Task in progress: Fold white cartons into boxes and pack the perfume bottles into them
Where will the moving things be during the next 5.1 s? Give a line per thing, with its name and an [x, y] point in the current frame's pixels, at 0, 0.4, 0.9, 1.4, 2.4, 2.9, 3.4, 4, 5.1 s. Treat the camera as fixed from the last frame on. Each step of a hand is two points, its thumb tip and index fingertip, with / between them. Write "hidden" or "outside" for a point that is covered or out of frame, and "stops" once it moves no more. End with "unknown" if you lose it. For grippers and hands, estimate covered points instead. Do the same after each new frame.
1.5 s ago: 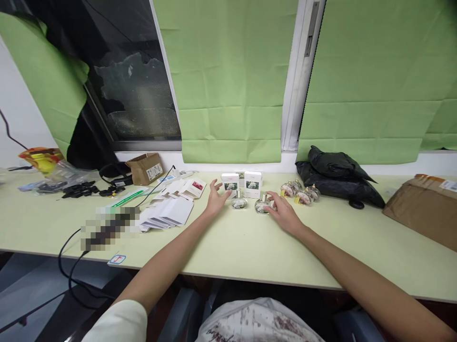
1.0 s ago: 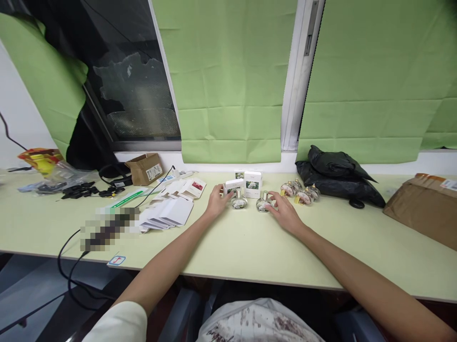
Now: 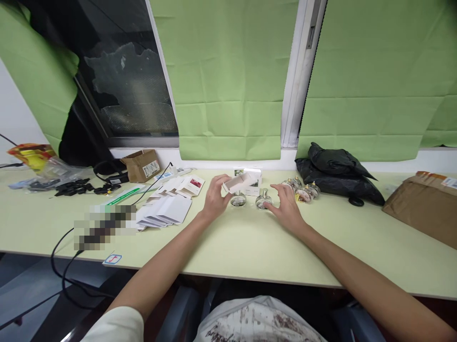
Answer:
white perfume box with green picture: [235, 183] [228, 183] [242, 188] [247, 195] [240, 193] [242, 197] [246, 199] stops
round glass perfume bottle: [239, 200] [239, 200] [245, 210] [247, 215] [252, 217] [255, 209] [264, 199] [259, 202] [267, 195]
left hand: [236, 191]/[230, 180] [229, 185]/[225, 183] [241, 194]/[240, 190] [247, 198]/[245, 193] [236, 196]/[239, 188] [231, 198]/[241, 191] [239, 200]/[246, 192] [244, 202]/[249, 195] [249, 207]/[248, 196]
right hand: [267, 202]/[270, 186] [261, 212]/[255, 199] [258, 218]/[250, 209] [256, 221]/[252, 208] [254, 219]/[253, 202] [258, 215]/[256, 206] [269, 203]/[269, 194] [263, 207]/[261, 199] [272, 199]/[271, 191]

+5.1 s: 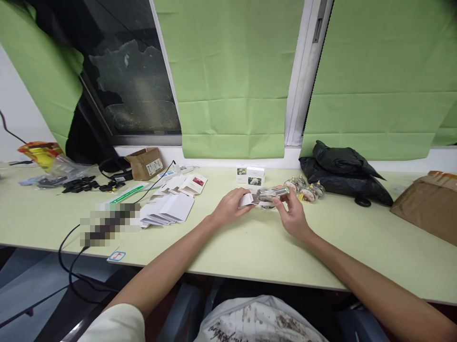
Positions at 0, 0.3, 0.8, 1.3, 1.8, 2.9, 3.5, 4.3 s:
white perfume box with green picture: [247, 199] [245, 198] [243, 202] [251, 201] [253, 202] [258, 208] stops
round glass perfume bottle: [271, 194] [276, 189] [276, 191] [270, 194] [268, 196] [264, 195] [261, 196] hidden
left hand: [252, 206]/[251, 195] [250, 204]/[243, 195] [248, 199]/[246, 185] [254, 203]/[253, 187] [259, 209]/[256, 194] stops
right hand: [275, 199]/[274, 190] [281, 194]/[281, 189] [281, 194]/[281, 188] [277, 200]/[277, 191] [275, 199]/[274, 192] [271, 200]/[273, 184] [269, 203]/[265, 192] [264, 207]/[260, 199]

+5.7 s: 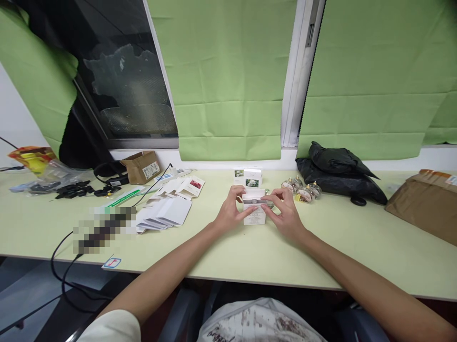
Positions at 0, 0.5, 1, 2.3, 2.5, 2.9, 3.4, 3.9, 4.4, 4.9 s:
left hand: [255, 209]/[246, 193] [242, 200]/[239, 193] [242, 197]/[243, 198] [245, 201]/[246, 201] [245, 201]/[246, 202] [246, 201]/[246, 202] [246, 201]/[247, 202] [244, 198]/[245, 201] [246, 200]/[248, 193] [247, 202]/[251, 200]
right hand: [266, 205]/[262, 199] [266, 206]/[262, 203] [266, 206]/[262, 203] [267, 205]/[264, 200] [274, 198]/[274, 195] [269, 204]/[266, 201] [268, 204]/[265, 202] [268, 204]/[264, 201] [269, 203]/[265, 201] [269, 204]/[263, 193]

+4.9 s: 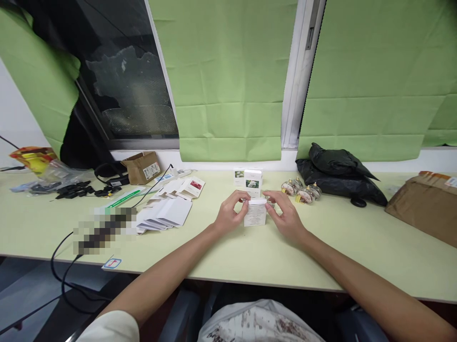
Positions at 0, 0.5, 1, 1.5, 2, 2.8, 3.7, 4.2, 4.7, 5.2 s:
white perfume box with green picture: [255, 213] [255, 213] [255, 213] [255, 213] [255, 213] [255, 213] [255, 211] [254, 211] [251, 210] [237, 196]
left hand: [247, 203]/[251, 201] [249, 205]/[253, 201] [248, 205]/[253, 201] [250, 208]/[253, 205] [253, 210]/[252, 207] [249, 203]/[249, 200] [250, 207]/[250, 194] [254, 212]/[253, 198] [253, 212]/[245, 207] [239, 196]/[229, 196]
right hand: [269, 205]/[263, 194] [269, 204]/[260, 199] [268, 203]/[259, 200] [267, 205]/[259, 204] [266, 207]/[259, 204] [267, 206]/[262, 200] [260, 218]/[260, 196] [263, 214]/[261, 195] [265, 209]/[262, 194] [268, 204]/[267, 193]

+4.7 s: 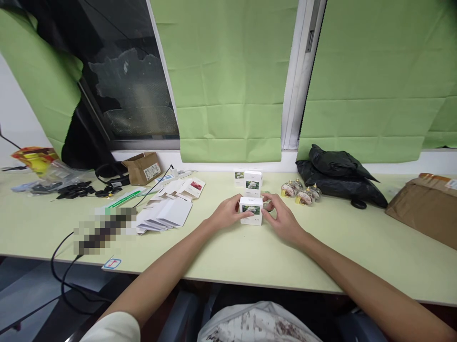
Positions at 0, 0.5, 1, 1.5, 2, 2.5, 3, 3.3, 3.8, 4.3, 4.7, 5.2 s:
white perfume box with green picture: [251, 211] [237, 197] [233, 189] [236, 188] stops
round glass perfume bottle: [268, 203] [268, 203] [268, 203] [268, 203] [264, 205] [263, 205] [262, 204] [262, 204] [266, 201] [274, 197] stops
left hand: [253, 214]/[245, 208] [239, 197]/[229, 197] [232, 193]/[226, 185] [230, 193]/[226, 183] [232, 193]/[228, 184] [233, 194]/[235, 191] [235, 197]/[236, 194] [235, 199]/[236, 193] [237, 200]/[238, 194] [237, 201]/[238, 193] [244, 202]/[243, 191] [248, 206]/[248, 194]
right hand: [265, 210]/[262, 195] [268, 205]/[267, 194] [270, 203]/[271, 195] [272, 202]/[275, 202] [271, 204]/[272, 207] [269, 205]/[267, 208] [267, 205]/[265, 209] [269, 204]/[265, 208] [272, 203]/[268, 205] [276, 204]/[273, 199] [265, 208]/[262, 202] [261, 205]/[257, 201]

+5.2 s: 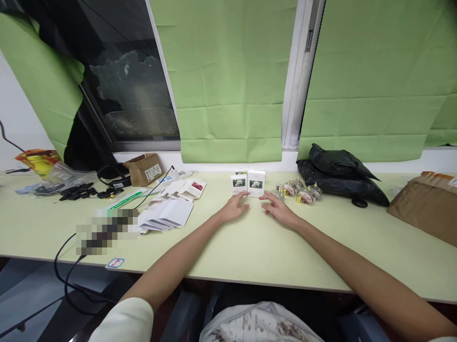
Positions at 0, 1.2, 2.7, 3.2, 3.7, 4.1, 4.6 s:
white perfume box with green picture: [256, 185] [252, 203] [255, 198] stops
right hand: [262, 205]/[258, 200] [264, 209]/[264, 210] [263, 211]/[259, 208] [270, 203]/[266, 204] [279, 197]/[281, 190] [279, 198]/[281, 192] [277, 198]/[280, 195]

